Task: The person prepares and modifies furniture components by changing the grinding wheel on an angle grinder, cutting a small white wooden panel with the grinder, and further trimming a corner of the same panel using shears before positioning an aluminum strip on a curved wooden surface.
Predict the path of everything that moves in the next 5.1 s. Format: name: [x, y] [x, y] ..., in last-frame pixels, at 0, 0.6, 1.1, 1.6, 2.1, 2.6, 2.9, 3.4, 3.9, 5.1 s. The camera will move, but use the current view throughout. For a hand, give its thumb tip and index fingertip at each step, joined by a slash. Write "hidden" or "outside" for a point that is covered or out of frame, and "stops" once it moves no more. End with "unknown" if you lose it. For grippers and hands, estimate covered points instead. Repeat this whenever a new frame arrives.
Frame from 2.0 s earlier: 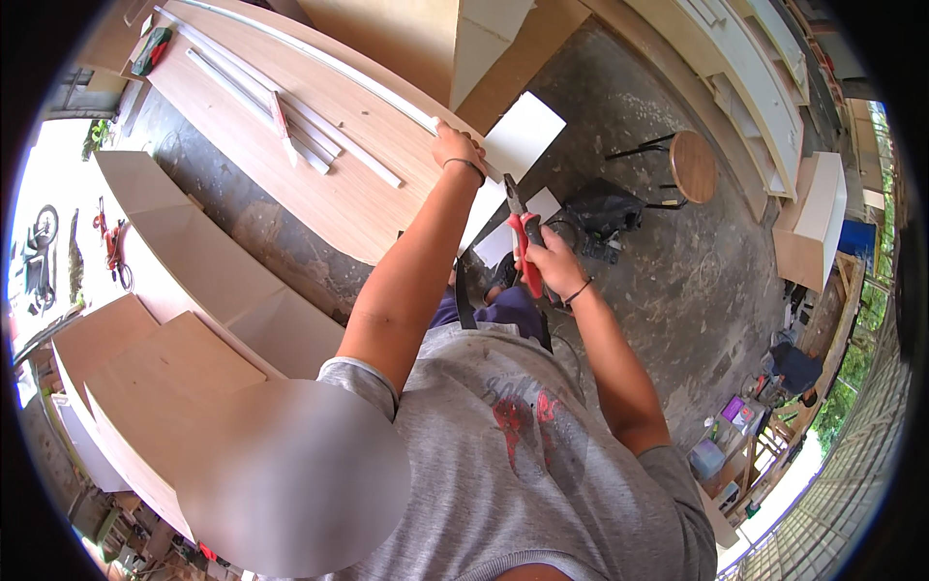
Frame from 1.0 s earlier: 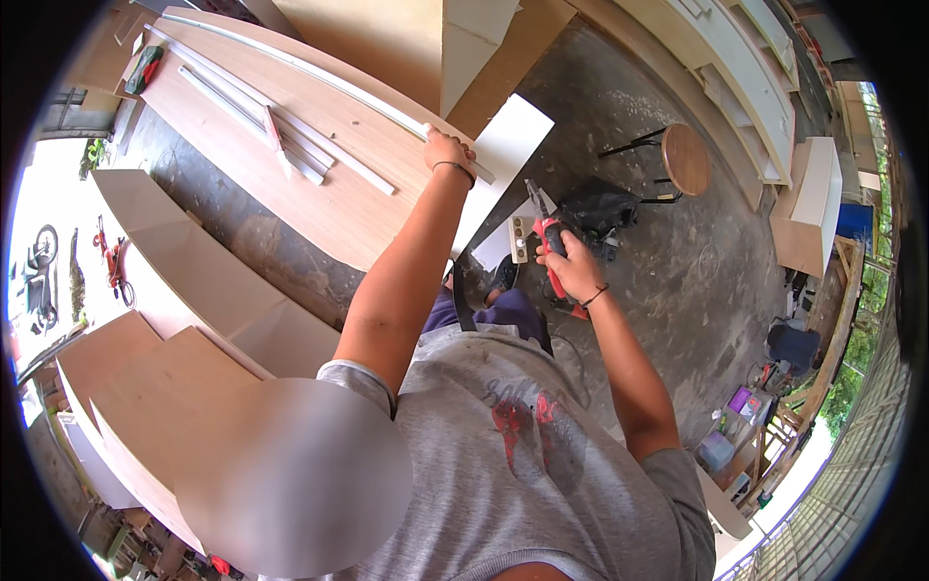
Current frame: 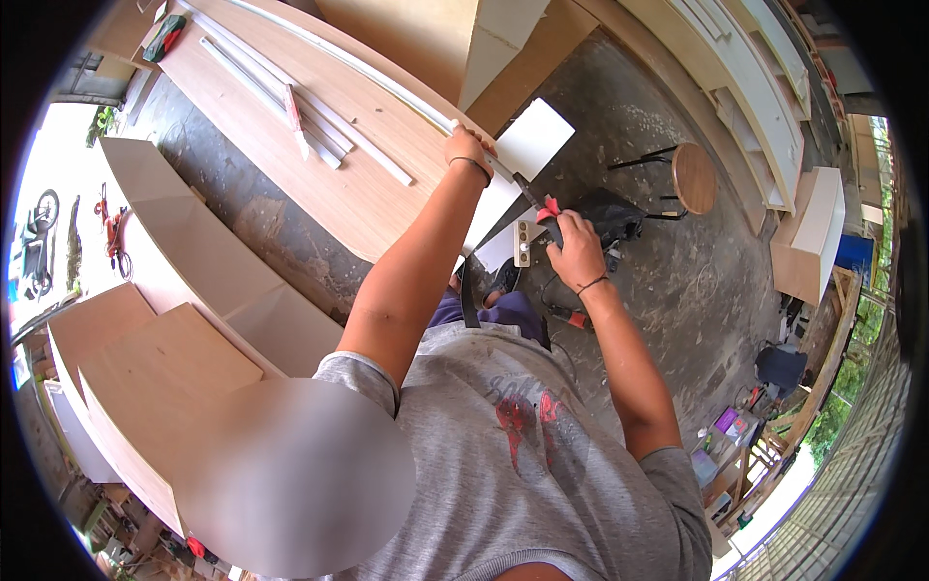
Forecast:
red and black shears: [547, 215] [568, 210] [524, 209] [610, 295] [584, 332] [586, 319] [576, 305] [553, 285] [563, 294] [563, 210]
small white wooden panel: [515, 160] [515, 160] [502, 177] [606, 269] [575, 309] [577, 295] [566, 284] [537, 269] [553, 278] [521, 171]
long aluminum strip: [367, 70] [366, 68] [349, 65] [358, 68] [356, 71] stops
left hand: [452, 119]/[469, 131] [457, 122]/[469, 132] [450, 131]/[454, 134] [469, 160]/[446, 140] [482, 181]/[478, 154] [481, 185]/[480, 166] [487, 201]/[479, 168] [479, 207]/[473, 166] stops
right hand: [555, 243]/[559, 220] [537, 227]/[552, 220] [505, 206]/[519, 204] [610, 283]/[615, 284] [582, 320]/[579, 322] [584, 307]/[585, 308] [575, 292]/[579, 295] [549, 273]/[557, 273] [562, 280]/[567, 276] [554, 194]/[557, 198]

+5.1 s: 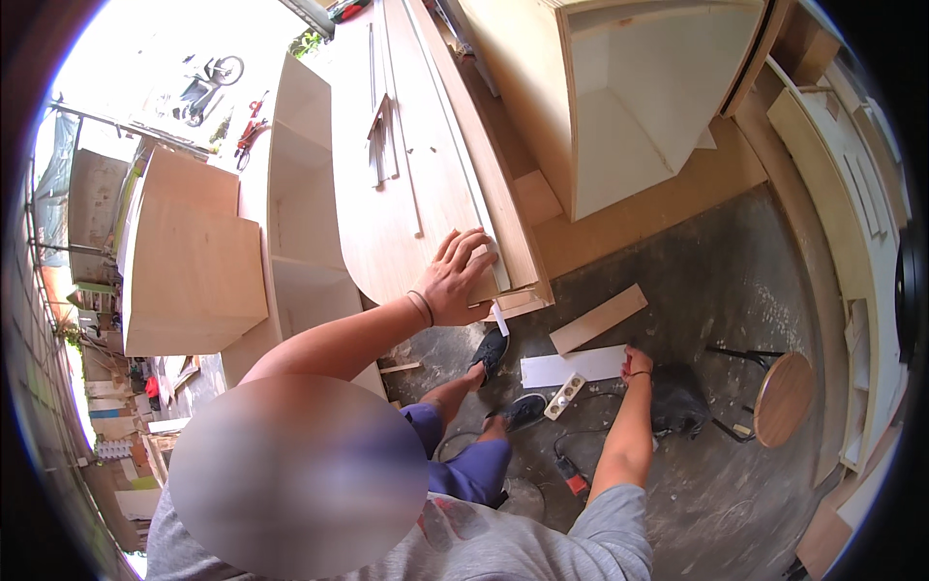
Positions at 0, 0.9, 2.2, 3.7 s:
long aluminum strip: [453, 123] [453, 123] [464, 106] [452, 98]
left hand: [483, 302]/[494, 256] [474, 206]/[473, 167] [456, 145]/[464, 126] unknown
right hand: [627, 344]/[628, 350] [562, 188]/[576, 187] [485, 157]/[529, 163] [466, 141]/[503, 135]

